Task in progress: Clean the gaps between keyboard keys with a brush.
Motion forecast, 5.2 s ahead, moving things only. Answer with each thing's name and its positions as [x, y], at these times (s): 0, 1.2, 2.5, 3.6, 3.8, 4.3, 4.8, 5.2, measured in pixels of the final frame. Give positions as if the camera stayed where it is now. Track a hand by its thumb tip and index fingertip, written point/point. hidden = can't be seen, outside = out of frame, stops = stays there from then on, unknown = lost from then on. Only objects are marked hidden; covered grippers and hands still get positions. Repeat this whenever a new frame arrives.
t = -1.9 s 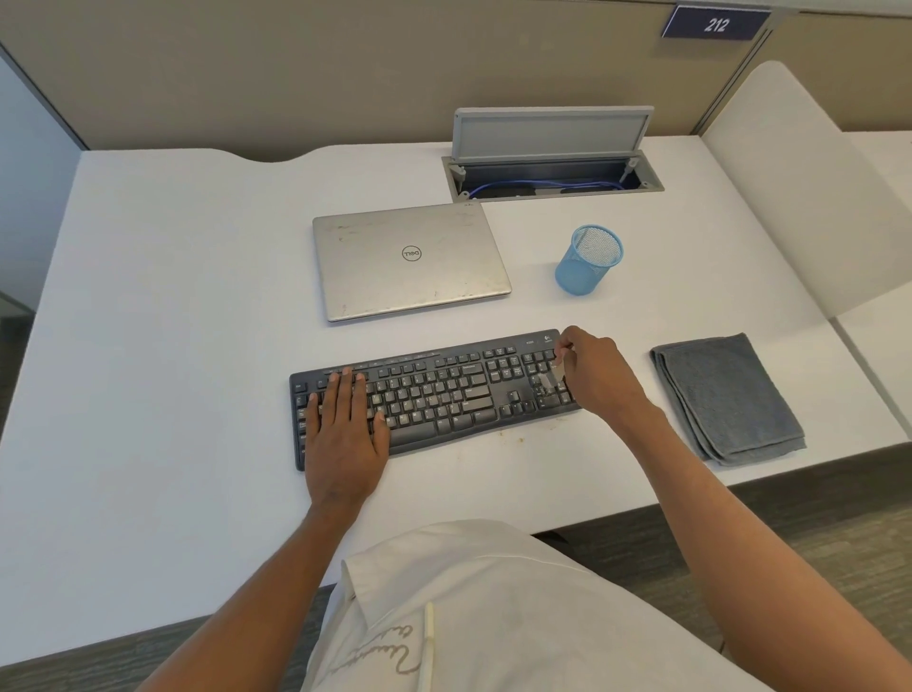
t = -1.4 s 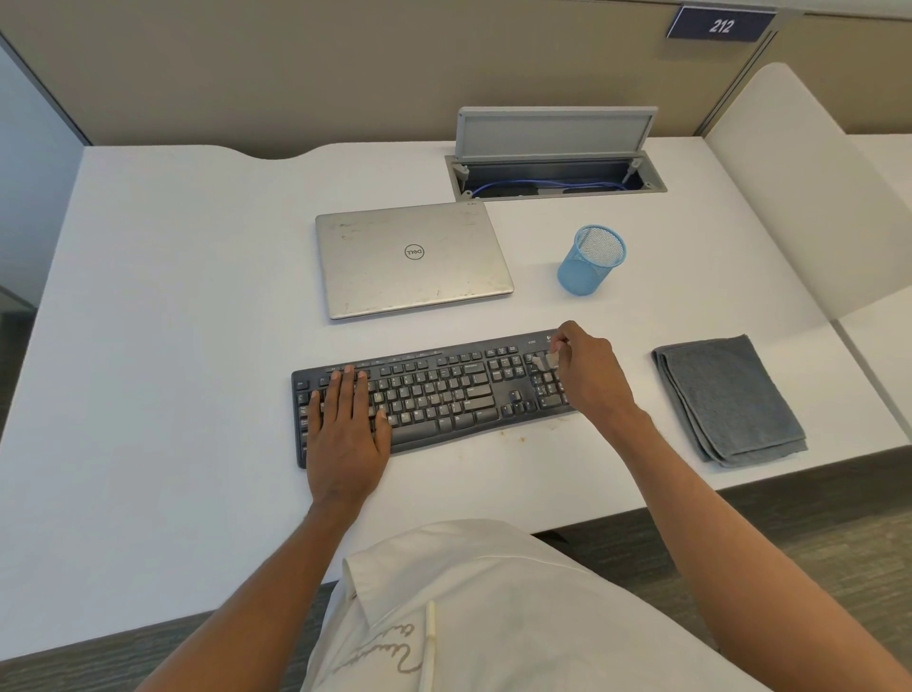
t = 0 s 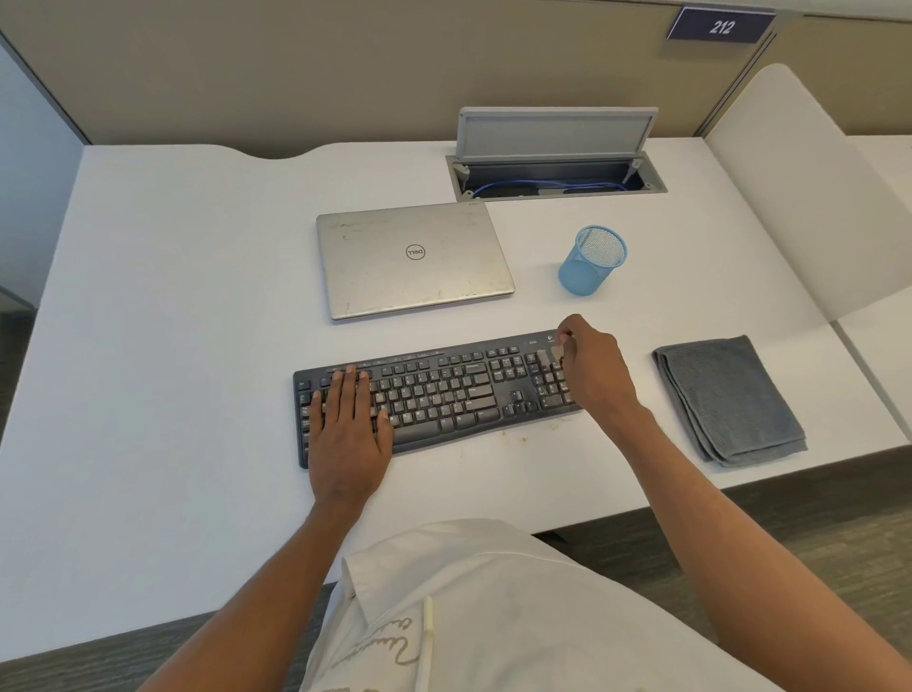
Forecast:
small wooden-handled brush: [557, 350] [555, 369] [553, 361] [561, 359] [562, 355] [582, 355] [580, 357] [557, 368]
right hand: [575, 339]/[566, 348] [570, 347]/[563, 355] [572, 350]/[561, 358] [585, 354]/[565, 358] [585, 351]/[565, 355] [606, 357]/[586, 356] [594, 356]/[584, 357] [572, 361]/[561, 362]

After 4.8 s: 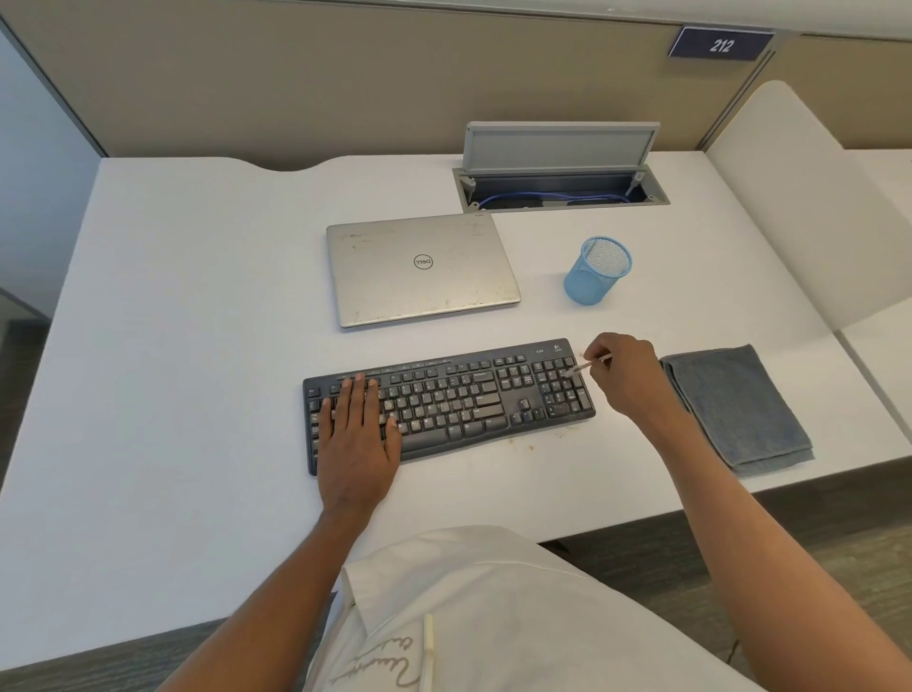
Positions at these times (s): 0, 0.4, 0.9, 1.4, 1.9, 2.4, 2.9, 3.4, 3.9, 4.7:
small wooden-handled brush: [587, 365] [564, 376] [571, 378] [573, 375] [572, 375] [572, 377] [579, 378] [580, 382] [585, 382] [588, 379]
right hand: [601, 364]/[591, 365] [580, 369]/[568, 369] [586, 373]/[575, 374] [587, 368]/[578, 371] [585, 364]/[577, 368] [588, 370]/[578, 371] [591, 369]/[583, 373] [592, 373]/[585, 377] [600, 374]/[591, 377] [605, 373]/[594, 374]

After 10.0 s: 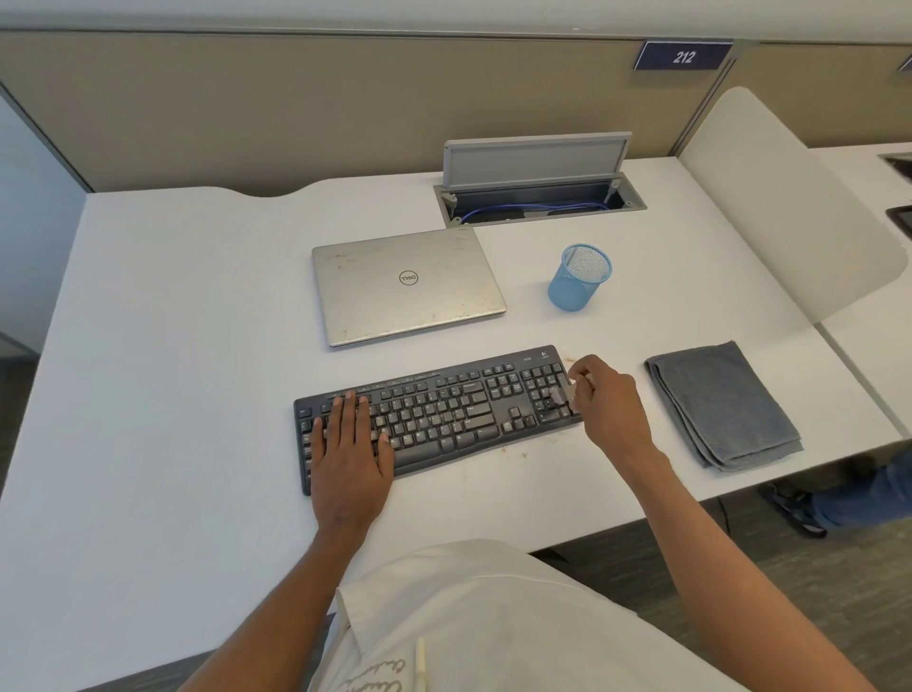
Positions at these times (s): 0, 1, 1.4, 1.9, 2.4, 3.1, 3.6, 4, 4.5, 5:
small wooden-handled brush: [571, 390] [566, 394] [570, 400] [564, 399] [616, 413] [568, 428] [568, 431] [558, 434] [584, 338] [586, 350]
right hand: [586, 378]/[575, 383] [585, 388]/[569, 390] [592, 393]/[575, 393] [587, 395]/[568, 395] [633, 417]/[620, 409] [595, 443]/[574, 429] [585, 443]/[563, 430] [578, 435]/[559, 430] [604, 341]/[587, 339] [604, 345]/[592, 346]

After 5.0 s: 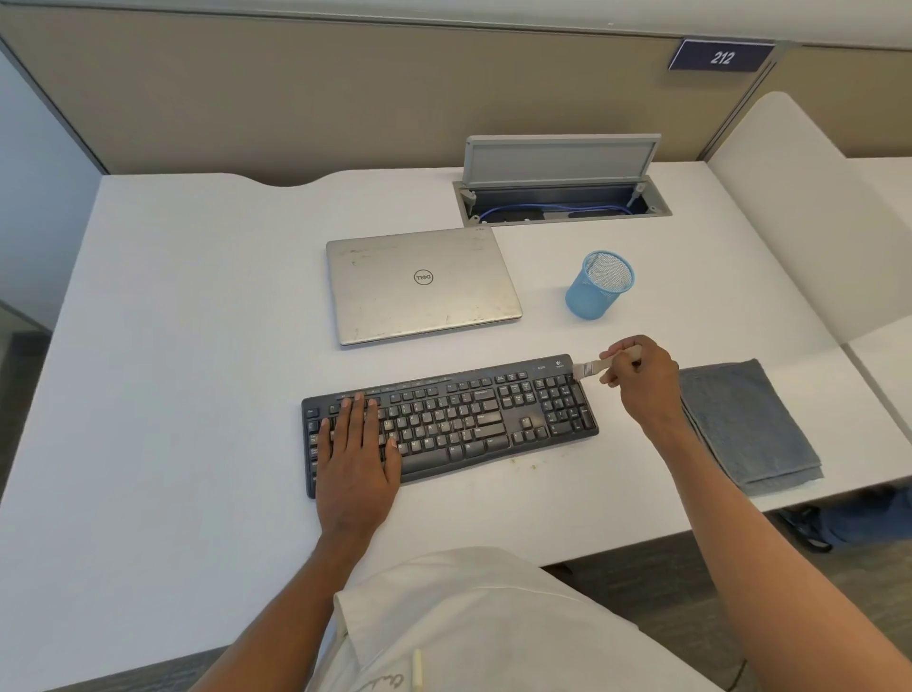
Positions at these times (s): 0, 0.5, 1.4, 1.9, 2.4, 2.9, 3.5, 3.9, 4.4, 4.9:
small wooden-handled brush: [604, 364] [616, 381] [622, 422] [624, 427] [618, 427] [620, 439] [593, 455] [569, 455] [594, 447] [510, 470]
right hand: [623, 359]/[611, 360] [631, 382]/[619, 380] [639, 418]/[625, 417] [643, 427]/[626, 425] [640, 426]/[622, 425] [627, 439]/[621, 431] [593, 466]/[587, 453] [575, 465]/[567, 456] [599, 457]/[593, 444] [508, 481]/[499, 472]

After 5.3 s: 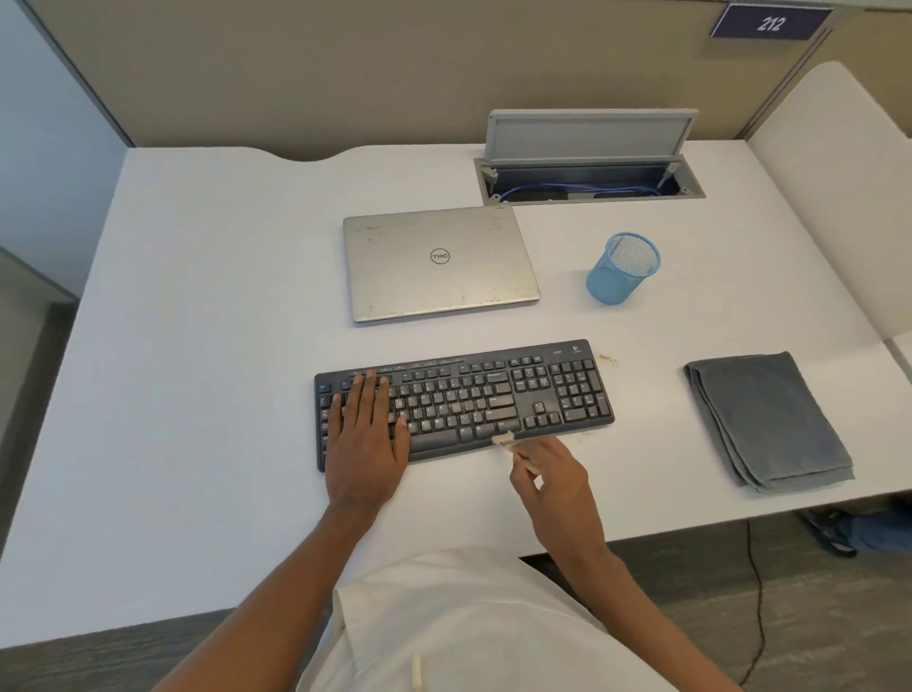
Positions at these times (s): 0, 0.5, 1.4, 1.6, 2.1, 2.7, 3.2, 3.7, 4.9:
small wooden-handled brush: [517, 454] [471, 465] [376, 474] [341, 473] [314, 413] [361, 350] [435, 345] [523, 332] [617, 385]
left hand: [394, 417]/[377, 383] [373, 429]/[363, 392] [303, 457]/[305, 426] [290, 463]/[296, 428] [283, 463]/[287, 430] [286, 463]/[287, 430] [287, 462]/[288, 431] [289, 461]/[287, 431] [398, 432]/[391, 398]
right hand: [515, 461]/[505, 457] [472, 468]/[464, 465] [371, 477]/[368, 478] [339, 475]/[332, 475] [314, 399]/[315, 411] [366, 333]/[364, 340] [444, 330]/[442, 339] [533, 320]/[531, 330] [625, 394]/[628, 385]

